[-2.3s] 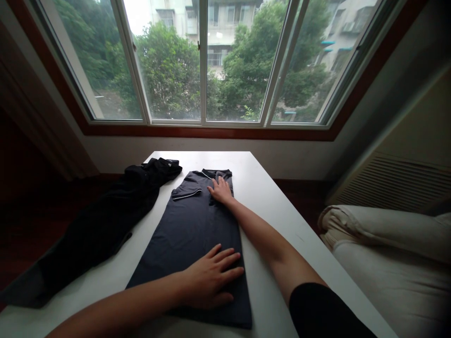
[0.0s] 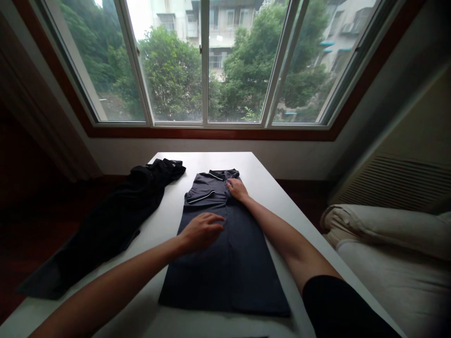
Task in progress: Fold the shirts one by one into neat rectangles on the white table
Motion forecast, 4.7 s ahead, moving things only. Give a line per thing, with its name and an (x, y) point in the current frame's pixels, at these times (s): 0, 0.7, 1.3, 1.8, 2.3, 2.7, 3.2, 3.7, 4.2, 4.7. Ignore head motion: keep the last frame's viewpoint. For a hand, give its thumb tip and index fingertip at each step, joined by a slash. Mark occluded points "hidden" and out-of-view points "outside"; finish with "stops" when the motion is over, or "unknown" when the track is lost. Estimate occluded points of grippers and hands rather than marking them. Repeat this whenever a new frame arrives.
dark gray polo shirt: (222, 235) (216, 223) (224, 223) (233, 225) (234, 225) (234, 226) (234, 227) (229, 233) stops
left hand: (217, 233)/(225, 232) (201, 183)/(199, 178) (199, 177)/(201, 175) (213, 170)/(213, 172) (217, 177)/(220, 175) (220, 186)/(220, 179) (219, 185)/(214, 179) (210, 189)/(208, 186) (212, 184)/(209, 178) (213, 199)/(213, 191)
right hand: (227, 183)/(227, 180) (169, 303)/(172, 280) (195, 291)/(204, 291) (221, 301)/(222, 304) (227, 308)/(226, 307) (226, 291)/(224, 291) (225, 270)/(224, 266) (222, 333)/(221, 319) (213, 283)/(215, 273) (227, 224)/(224, 207)

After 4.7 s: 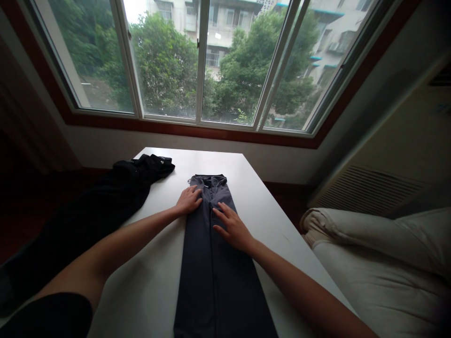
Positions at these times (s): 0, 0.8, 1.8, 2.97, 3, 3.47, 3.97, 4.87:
dark gray polo shirt: (214, 237) (211, 223) (208, 213) (208, 217) (208, 216) (208, 242) (220, 288) (209, 231)
left hand: (202, 199)/(202, 191) (206, 202)/(208, 191) (188, 267)/(202, 248) (183, 265)/(195, 259) (182, 264)/(195, 259) (178, 299)/(193, 303) (186, 242)/(192, 242) (184, 204)/(189, 199)

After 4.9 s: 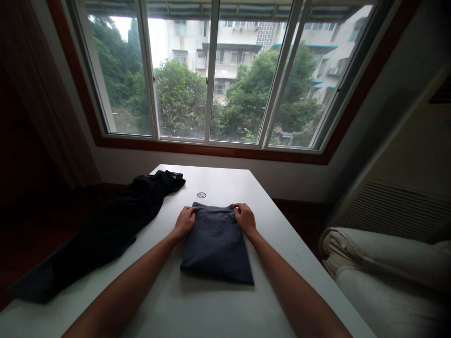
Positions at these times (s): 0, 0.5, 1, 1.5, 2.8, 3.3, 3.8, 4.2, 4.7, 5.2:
dark gray polo shirt: (216, 240) (216, 239) (223, 229) (233, 224) (219, 214) (211, 210) (212, 209) (212, 211) (211, 208) (212, 205)
left hand: (193, 213)/(198, 209) (203, 224)/(204, 213) (199, 216)/(201, 212) (207, 225)/(211, 220) (210, 235)/(215, 221) (200, 224)/(199, 212) (206, 228)/(205, 214) (197, 220)/(202, 213) (199, 230)/(209, 224) (201, 218)/(204, 218)
right hand: (236, 209)/(232, 207) (211, 225)/(212, 215) (223, 215)/(226, 207) (233, 212)/(236, 206) (216, 222)/(217, 216) (214, 220)/(219, 210) (209, 222)/(212, 211) (233, 214)/(238, 207) (218, 222)/(217, 218) (212, 227)/(210, 212)

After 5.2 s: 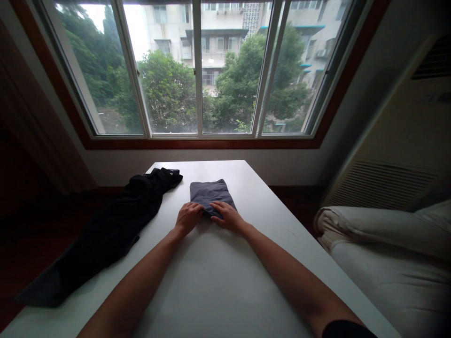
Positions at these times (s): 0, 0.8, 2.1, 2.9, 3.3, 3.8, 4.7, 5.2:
dark gray polo shirt: (211, 197) (210, 196) (208, 197) (207, 195) (203, 200) (205, 204) (213, 222) (222, 237)
left hand: (202, 211)/(204, 210) (203, 211)/(204, 212) (201, 213)/(205, 208) (195, 211)/(199, 209) (203, 217)/(207, 210) (208, 219)/(211, 216) (224, 247)/(222, 248) (215, 229)/(218, 218)
right hand: (213, 218)/(210, 204) (216, 215)/(209, 205) (218, 217)/(213, 206) (229, 209)/(220, 201) (217, 215)/(211, 213) (221, 219)/(210, 208) (228, 203)/(224, 198) (232, 203)/(230, 197)

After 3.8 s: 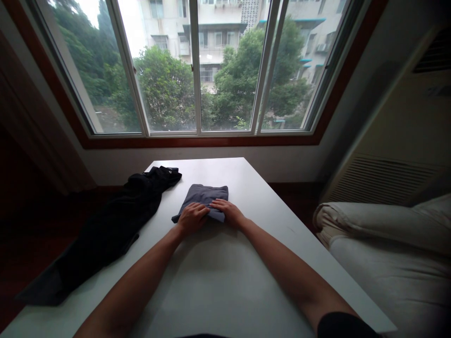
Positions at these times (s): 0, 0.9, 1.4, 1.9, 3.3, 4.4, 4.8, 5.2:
dark gray polo shirt: (204, 202) (212, 219) (221, 234) (217, 227) (209, 229) (212, 232) (213, 229) (219, 222)
left hand: (208, 217)/(210, 214) (223, 244)/(221, 245) (214, 226)/(217, 216) (208, 219)/(208, 209) (193, 209)/(187, 202) (193, 209)/(190, 202) (198, 211)/(200, 205) (205, 221)/(206, 210)
right hand: (221, 217)/(209, 206) (227, 201)/(223, 196) (231, 200)/(230, 194) (218, 208)/(214, 202) (213, 214)/(210, 204) (220, 206)/(222, 197) (210, 213)/(210, 204) (234, 200)/(237, 194)

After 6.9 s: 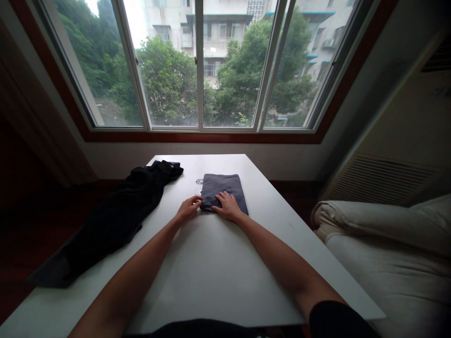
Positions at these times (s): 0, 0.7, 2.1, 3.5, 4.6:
left hand: (201, 203)/(203, 201) (199, 206)/(198, 210) (214, 220)/(213, 206) (216, 223)/(216, 206) (205, 210)/(206, 205)
right hand: (213, 207)/(215, 196) (214, 205)/(215, 196) (218, 202)/(218, 195) (227, 199)/(229, 192) (225, 197)/(226, 189)

